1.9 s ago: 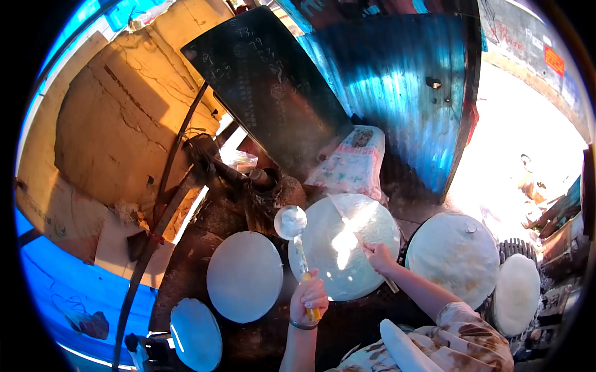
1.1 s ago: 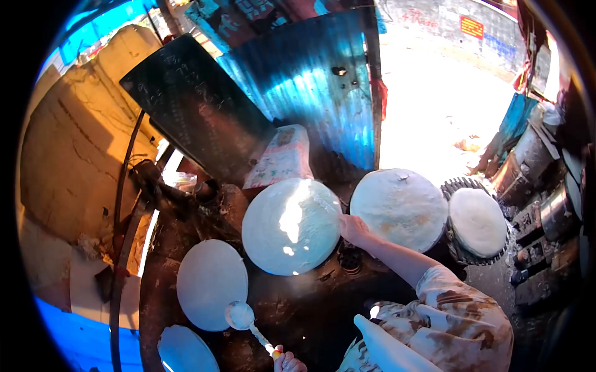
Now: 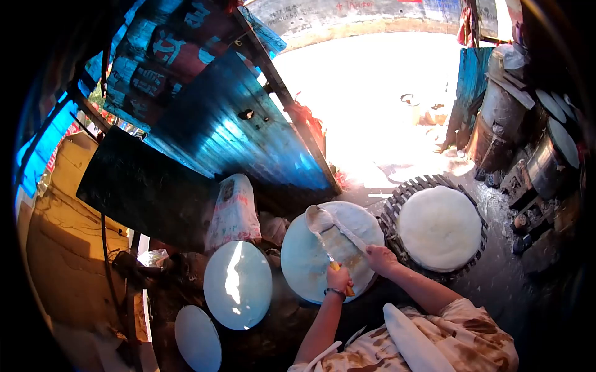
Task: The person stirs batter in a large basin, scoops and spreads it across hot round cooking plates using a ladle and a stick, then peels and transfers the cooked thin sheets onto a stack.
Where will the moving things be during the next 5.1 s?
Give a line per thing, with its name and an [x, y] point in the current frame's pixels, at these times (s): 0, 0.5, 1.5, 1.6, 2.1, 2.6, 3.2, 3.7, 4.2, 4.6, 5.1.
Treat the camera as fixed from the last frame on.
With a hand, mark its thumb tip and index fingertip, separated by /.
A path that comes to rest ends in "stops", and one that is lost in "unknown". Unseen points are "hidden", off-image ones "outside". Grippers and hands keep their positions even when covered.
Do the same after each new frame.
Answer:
metal ladle with yellow handle: [327, 249] [309, 261] [270, 305] [268, 313] [244, 331] [256, 325] [263, 319] [279, 314] [304, 299] stops
long flat wooden spreading stick: [355, 239] [348, 262] [343, 250] [342, 250] [339, 258] [359, 238] [333, 270] [358, 235] [382, 245] [370, 223] [379, 241]
left hand: [346, 269]/[340, 264] [319, 276]/[320, 267] [285, 324]/[286, 315] [285, 331]/[286, 323] [259, 346]/[259, 345] [270, 342]/[271, 335] [276, 339]/[278, 331] [292, 332]/[296, 328] [314, 318]/[320, 307] [315, 324]/[320, 312] [319, 319]/[321, 307]
right hand: [369, 254]/[370, 252] [360, 280]/[358, 275] [352, 261]/[355, 258] [352, 260]/[353, 256] [354, 272]/[351, 267] [368, 259]/[369, 245] [346, 288]/[343, 279] [366, 253]/[368, 248] [404, 267]/[400, 258] [392, 232]/[387, 225] [408, 250]/[399, 242]

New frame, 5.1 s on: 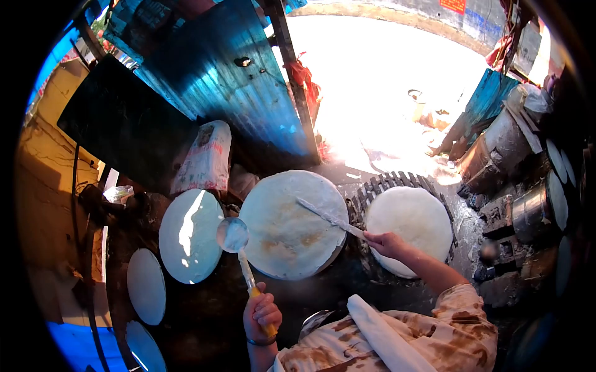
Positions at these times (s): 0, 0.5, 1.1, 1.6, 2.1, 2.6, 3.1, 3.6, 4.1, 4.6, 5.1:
metal ladle with yellow handle: [247, 273] [239, 276] [230, 282] [198, 271] [174, 346] outside outside outside outside outside [184, 305]
long flat wooden spreading stick: [343, 225] [339, 205] [338, 197] [362, 210] [282, 226] [179, 335] outside outside [91, 344] [166, 306] [459, 200]
thin round cooked sheet: [145, 348] [145, 348] [145, 348] [145, 348] [145, 348] [145, 348] [145, 348] [142, 354] [123, 349] [196, 311] [364, 211]
left hand: [258, 295]/[263, 283] [254, 299]/[255, 287] [245, 303]/[247, 293] [227, 304]/[223, 288] [193, 356]/[186, 347] outside outside outside outside outside [194, 322]/[195, 322]
right hand: [371, 244]/[364, 233] [361, 225]/[357, 214] [358, 219]/[356, 207] [383, 232]/[379, 221] [305, 246]/[300, 239] [199, 345]/[200, 341] outside outside [112, 345]/[113, 343] [185, 304]/[185, 300] [428, 219]/[427, 224]

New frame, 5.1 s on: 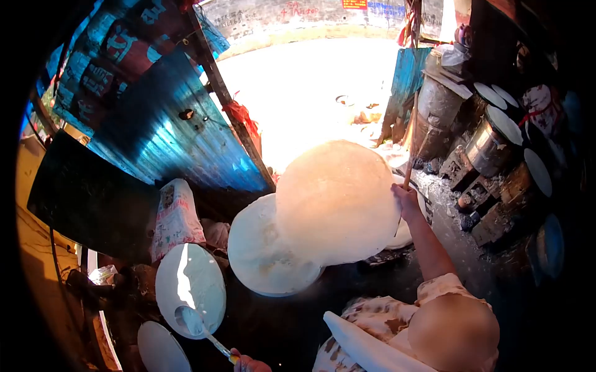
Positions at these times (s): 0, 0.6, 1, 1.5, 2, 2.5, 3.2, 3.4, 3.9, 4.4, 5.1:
metal ladle with yellow handle: [215, 343] [233, 295] outside outside outside outside hidden hidden hidden hidden hidden
long flat wooden spreading stick: [411, 158] [429, 208] [315, 176] outside outside outside outside outside outside outside outside
thin round cooked sheet: [337, 202] [384, 214] [371, 228] hidden hidden hidden hidden hidden hidden hidden hidden
left hand: [231, 357]/[232, 355] [243, 316]/[242, 317] outside outside outside outside outside unknown
right hand: [393, 185]/[394, 189] [427, 210]/[428, 217] [329, 195]/[329, 200] outside outside outside outside outside outside outside outside

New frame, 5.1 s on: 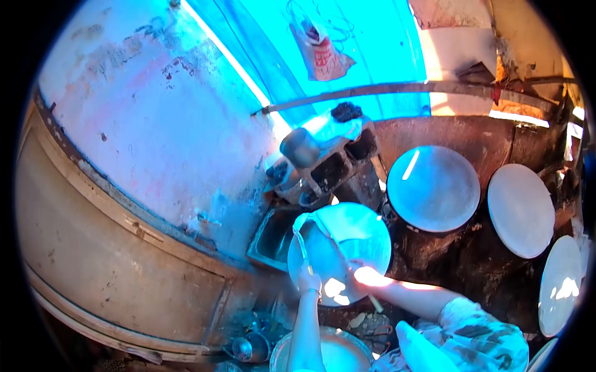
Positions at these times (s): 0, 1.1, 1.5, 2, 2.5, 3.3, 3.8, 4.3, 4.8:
metal ladle with yellow handle: [304, 254] [281, 333] [284, 331] [286, 325] [287, 342] [293, 342] outside outside outside
long flat wooden spreading stick: [346, 265] [343, 243] [339, 252] [347, 265] [359, 247] [379, 246] [324, 304] [368, 317] [388, 293]
left hand: [311, 273]/[304, 260] [317, 350]/[307, 337] [315, 350]/[305, 338] [315, 344]/[307, 333] [316, 353]/[305, 342] [325, 360]/[313, 345] outside outside outside
right hand: [350, 269]/[348, 262] [357, 245]/[356, 242] [355, 248]/[355, 246] [377, 251]/[372, 251] [376, 231]/[371, 231] [400, 230]/[394, 232] [351, 313]/[343, 309] [369, 329]/[366, 329] [391, 310]/[390, 313]

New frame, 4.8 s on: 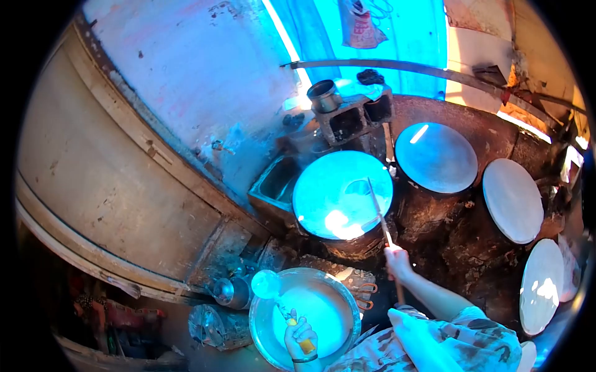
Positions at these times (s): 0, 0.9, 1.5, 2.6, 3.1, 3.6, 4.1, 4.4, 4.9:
metal ladle with yellow handle: [285, 311] [301, 287] [309, 279] [340, 221] [308, 263] [298, 345] [306, 323] [263, 328] [263, 333]
long flat wooden spreading stick: [386, 232] [391, 193] [389, 219] [352, 208] [386, 179] [331, 290] [333, 317] [304, 315] [289, 301]
left hand: [296, 326]/[292, 310] [311, 294]/[315, 280] [318, 294]/[323, 279] [344, 235]/[346, 232] [321, 275]/[325, 268] [308, 346]/[309, 349] [315, 330]/[315, 327] [284, 340]/[278, 333] [276, 346]/[275, 335]
right hand: [387, 250]/[385, 254] [390, 195]/[388, 191] [389, 224]/[385, 228] [373, 228]/[364, 227] [401, 194]/[400, 188] [352, 301]/[347, 295] [344, 320]/[343, 318] [324, 322]/[317, 317] [327, 309]/[317, 299]

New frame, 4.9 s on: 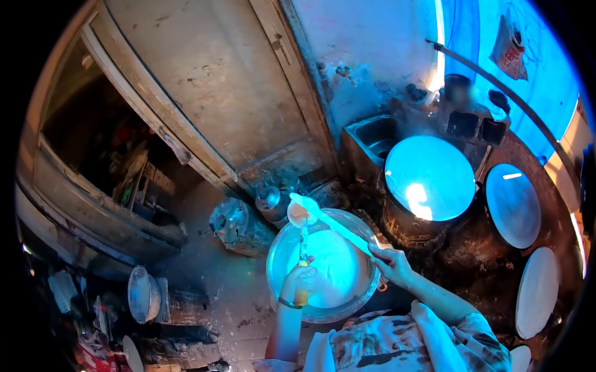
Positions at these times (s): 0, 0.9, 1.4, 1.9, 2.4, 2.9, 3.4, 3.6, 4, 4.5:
metal ladle with yellow handle: [304, 249] [431, 196] [538, 223] [532, 203] [521, 182] [501, 179] [485, 175] [478, 170] [467, 157] [470, 156]
long flat wooden spreading stick: [346, 233] [466, 232] [525, 252] [522, 243] [528, 225] [521, 213] [530, 204] [525, 200] [523, 207] [521, 219]
left hand: [307, 268]/[312, 257] [422, 220]/[432, 216] [536, 234]/[536, 229] [521, 212]/[526, 206] [514, 193]/[518, 186] [498, 198]/[498, 189] [484, 202]/[483, 199] [476, 195]/[475, 192] [469, 194]/[467, 191] [472, 193]/[470, 190]
right hand: [373, 261]/[371, 247] [460, 274]/[468, 263] [516, 264]/[520, 262] [521, 242]/[520, 242] [526, 222]/[524, 222] [523, 212]/[521, 214] [535, 221]/[533, 222] [528, 216]/[526, 215] [531, 226]/[527, 224] [535, 237]/[531, 235]

